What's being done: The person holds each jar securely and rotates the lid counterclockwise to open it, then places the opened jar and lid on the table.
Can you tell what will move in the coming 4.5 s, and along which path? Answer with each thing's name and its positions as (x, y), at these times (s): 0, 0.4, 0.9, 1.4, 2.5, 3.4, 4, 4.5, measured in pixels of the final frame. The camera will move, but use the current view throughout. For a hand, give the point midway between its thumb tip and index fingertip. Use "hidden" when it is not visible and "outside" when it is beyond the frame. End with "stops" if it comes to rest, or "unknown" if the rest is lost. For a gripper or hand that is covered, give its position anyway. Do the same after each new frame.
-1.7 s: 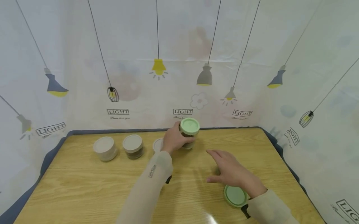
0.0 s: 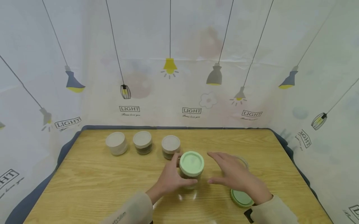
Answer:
right hand: (206, 163) (202, 162) (195, 160) (191, 158) (190, 160) (191, 161) (193, 157) (192, 156)

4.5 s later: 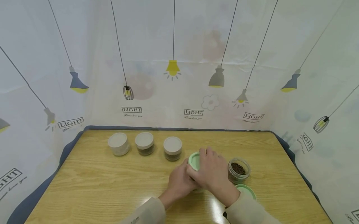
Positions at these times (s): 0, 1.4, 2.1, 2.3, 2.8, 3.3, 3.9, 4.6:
green screw lid: (199, 162) (195, 166) (194, 166) (195, 166) (194, 169) (196, 173) (195, 168) (196, 171)
right hand: (194, 157) (188, 162) (192, 158) (191, 163) (189, 166) (192, 172) (189, 159) (190, 167)

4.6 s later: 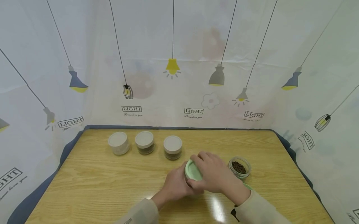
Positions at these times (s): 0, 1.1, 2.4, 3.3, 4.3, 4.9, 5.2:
right hand: (190, 167) (186, 159) (188, 164) (189, 165) (189, 168) (189, 161) (189, 165)

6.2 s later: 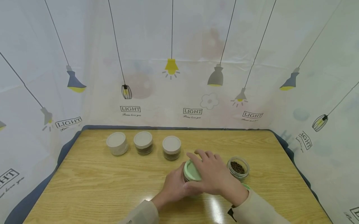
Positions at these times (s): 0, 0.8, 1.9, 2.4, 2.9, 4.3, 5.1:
green screw lid: (195, 170) (196, 171) (195, 171) (195, 171) (196, 171) (201, 166) (216, 167)
right hand: (185, 166) (188, 169) (187, 165) (187, 168) (188, 170) (193, 164) (206, 164)

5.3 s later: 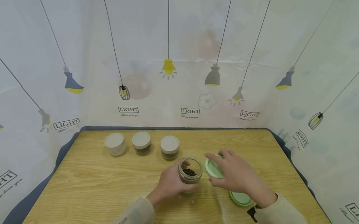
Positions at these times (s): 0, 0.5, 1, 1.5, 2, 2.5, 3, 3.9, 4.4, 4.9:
tall clear jar with dark contents: (190, 176) (189, 174) (190, 174) (190, 174) (190, 173) (191, 173) (192, 172) (204, 166) (210, 167) (210, 168)
green screw lid: (217, 167) (218, 176) (217, 187) (212, 193) (210, 195) stops
left hand: (194, 170) (193, 168) (193, 168) (193, 168) (193, 169) (194, 168) (195, 167) (206, 161) (211, 162) (212, 163)
right hand: (206, 164) (208, 171) (209, 182) (205, 185) (207, 188) (207, 191) (207, 187) unknown

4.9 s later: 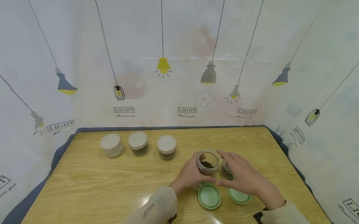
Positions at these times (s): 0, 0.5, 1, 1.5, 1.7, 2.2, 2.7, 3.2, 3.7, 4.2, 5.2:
small jar with white lid: (167, 147) (167, 147) (167, 147) (167, 147) (167, 147) (166, 147) (167, 147) (167, 150) (166, 160) (166, 168) (168, 172)
left hand: (209, 162) (201, 161) (183, 153) (167, 146) (164, 146) (166, 145) (169, 145) (170, 147) (170, 157) (170, 164) (172, 170)
right hand: (215, 164) (212, 161) (199, 156) (176, 170) (174, 176) (173, 184) (174, 186) (175, 186) (177, 184) (174, 175) (168, 166)

